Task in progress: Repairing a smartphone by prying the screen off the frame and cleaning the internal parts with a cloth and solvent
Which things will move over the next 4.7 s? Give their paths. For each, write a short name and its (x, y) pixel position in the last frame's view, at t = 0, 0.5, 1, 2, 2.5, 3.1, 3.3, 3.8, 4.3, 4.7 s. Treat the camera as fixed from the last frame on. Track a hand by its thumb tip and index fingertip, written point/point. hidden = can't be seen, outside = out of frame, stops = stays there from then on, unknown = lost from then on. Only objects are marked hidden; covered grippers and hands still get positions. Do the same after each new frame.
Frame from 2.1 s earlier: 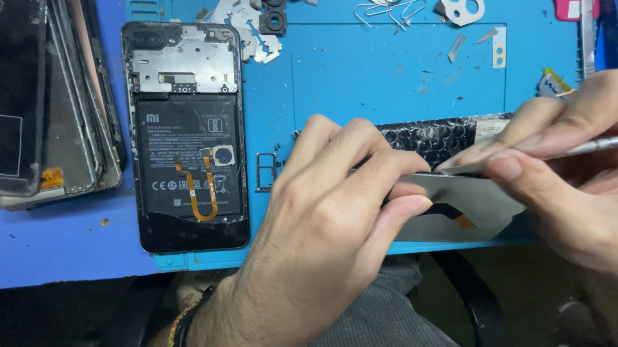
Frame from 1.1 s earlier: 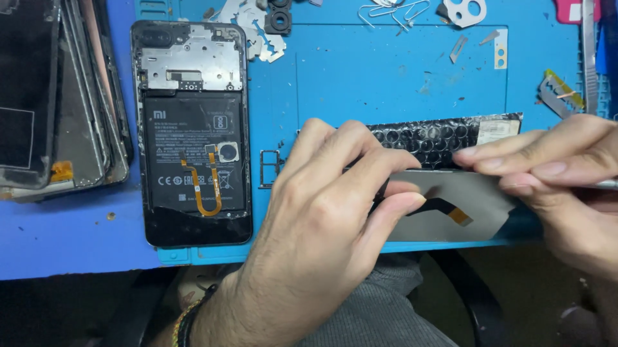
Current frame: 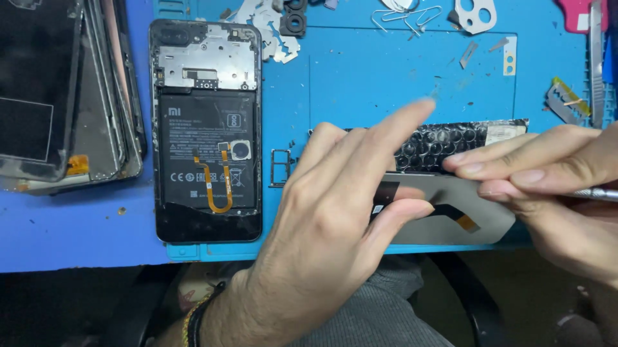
phone display panel with flex cable: (449, 207) (445, 214) (443, 212) (481, 207) (481, 209) (479, 211) (483, 213) stops
metal pry tool: (584, 193) (579, 168) (567, 149) (610, 152) (613, 153) (591, 143) (608, 163) outside (614, 183) (616, 180)
left hand: (436, 199)/(422, 109) (430, 205)/(398, 86) (427, 203)/(400, 91) (454, 202)/(454, 171) (452, 200)/(451, 177) (450, 204)/(449, 179) (453, 206)/(450, 180) (454, 211)/(451, 186) (450, 211)/(448, 188) (448, 211)/(447, 187)
right hand: (483, 179)/(492, 190) (481, 171)/(452, 180) (483, 152)/(516, 144) (523, 165)/(480, 168) (516, 156)/(511, 166) (503, 167)/(485, 153) (589, 162)/(528, 165) (552, 194)/(547, 168) (532, 175)/(517, 166) (529, 185)/(528, 148)

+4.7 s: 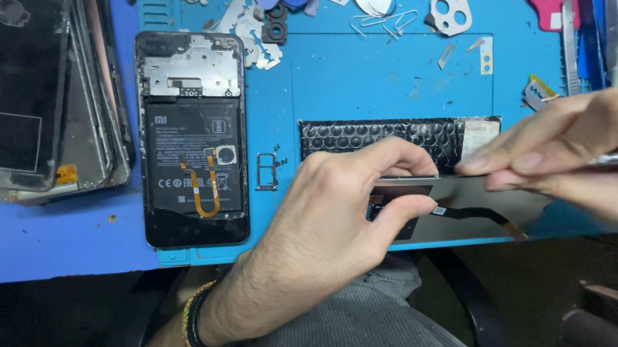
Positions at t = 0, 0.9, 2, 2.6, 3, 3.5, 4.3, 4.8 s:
phone display panel with flex cable: (461, 207) (456, 209) (461, 207) (461, 206) (461, 208) (463, 212) (453, 215) (446, 219)
metal pry tool: (594, 170) (560, 160) (606, 177) (595, 172) (606, 176) (611, 181) (570, 173) (532, 176)
left hand: (428, 204)/(425, 180) (430, 203)/(424, 170) (432, 203)/(438, 181) (432, 202)/(439, 180) (432, 204)/(440, 181) (435, 206)/(441, 183) (427, 214)/(413, 87) (413, 213)/(412, 96)
right hand: (513, 178)/(508, 142) (487, 166)/(442, 162) (541, 171)/(494, 170) (519, 171)/(485, 172) (528, 175)/(522, 169) (543, 176)/(503, 178) (479, 197)/(484, 185) (467, 202)/(471, 184)

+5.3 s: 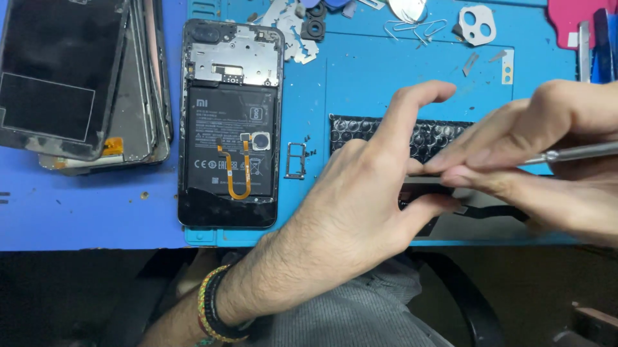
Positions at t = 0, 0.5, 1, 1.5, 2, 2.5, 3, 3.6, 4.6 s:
metal pry tool: (546, 157) (543, 167) (551, 170) (550, 172) (580, 176) (543, 179) (533, 179) (549, 181) (530, 144)
left hand: (457, 205)/(451, 95) (451, 201)/(452, 101) (453, 206)/(454, 101) (451, 205)/(451, 99) (432, 211)/(423, 77) (425, 207)/(422, 93) (425, 208)/(421, 96) (427, 208)/(423, 98) (432, 208)/(420, 98)
right hand: (470, 190)/(497, 168) (471, 188)/(506, 168) (466, 191)/(486, 170) (471, 186)/(472, 184) (485, 188)/(491, 175) (458, 203)/(464, 184) (462, 195)/(465, 181) (457, 192)/(454, 187) (439, 162)/(486, 161)

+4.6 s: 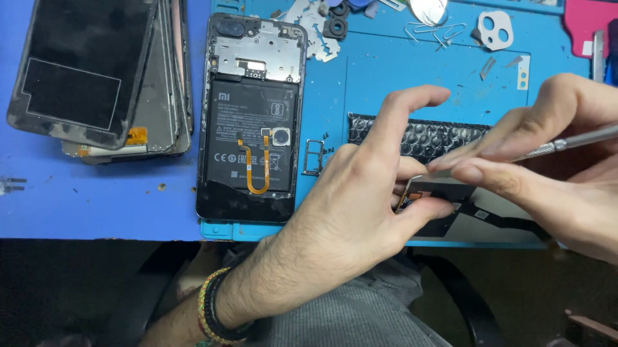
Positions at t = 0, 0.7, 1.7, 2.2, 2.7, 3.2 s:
phone display panel with flex cable: (486, 213) (484, 211) (482, 217) (482, 216) (495, 219) (497, 222)
metal pry tool: (550, 147) (544, 135) (568, 195) (564, 188) (567, 124) (485, 145)
left hand: (450, 208)/(444, 100) (448, 209)/(444, 99) (442, 214)/(447, 103) (442, 211)/(448, 99) (456, 220)/(436, 82) (451, 219)/(416, 58)
right hand: (458, 164)/(505, 163) (449, 154)/(505, 157) (486, 194)/(493, 185) (476, 178)/(485, 187) (538, 151)/(483, 152) (435, 179)/(440, 184)

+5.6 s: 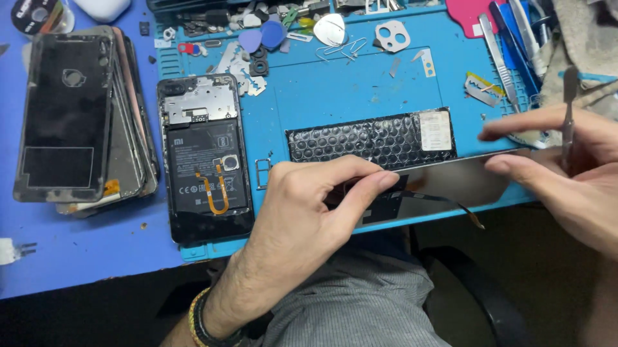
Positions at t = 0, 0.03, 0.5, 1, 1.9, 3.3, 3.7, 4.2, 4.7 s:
phone display panel with flex cable: (442, 187) (440, 187) (432, 186) (402, 167) (394, 170) (394, 175) (395, 176) (396, 175) (400, 175)
metal pry tool: (568, 130) (567, 133) (574, 158) (554, 186) (506, 176) (507, 168) (481, 178) (530, 170) (497, 164)
left hand: (390, 180)/(383, 179) (390, 177)/(384, 184) (379, 176)/(372, 146) (374, 172)/(373, 149) (377, 176)/(363, 160) (372, 179)/(365, 164) stops
right hand: (493, 155)/(498, 132) (485, 153)/(492, 143) (502, 164)/(502, 154) (531, 67)/(527, 64) (496, 181)/(455, 171) (485, 173)/(449, 170) (477, 172)/(441, 170) (512, 163)/(478, 166) (499, 157)/(465, 163)

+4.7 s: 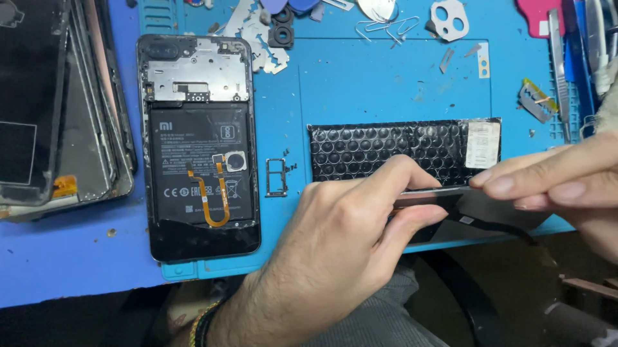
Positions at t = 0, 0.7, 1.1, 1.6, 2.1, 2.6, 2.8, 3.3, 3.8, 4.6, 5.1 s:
phone display panel with flex cable: (476, 214) (472, 212) (475, 214) (477, 215) (478, 212) (485, 212) (486, 215) (482, 215) (482, 212) (478, 219) (479, 227)
metal pry tool: (546, 193) (538, 190) (549, 190) (530, 188) (576, 192) (560, 188) (567, 189) (548, 178) (551, 187) (573, 191) (573, 81)
left hand: (436, 210)/(425, 195) (436, 212)/(428, 193) (437, 214)/(427, 195) (438, 214)/(431, 196) (441, 213)/(430, 195) (442, 211)/(430, 194) (443, 213)/(432, 197) (441, 214)/(430, 197) (443, 211)/(432, 198) (441, 219)/(433, 203) (443, 229)/(415, 137)
right hand: (550, 186)/(504, 184) (544, 188)/(494, 188) (531, 187)/(522, 185) (542, 179)/(485, 182) (555, 181)/(519, 182) (558, 183)/(512, 178) (544, 180)/(514, 183) (523, 179)/(491, 180) (524, 175)/(472, 183) (554, 186)/(542, 183) (537, 136)/(485, 130)

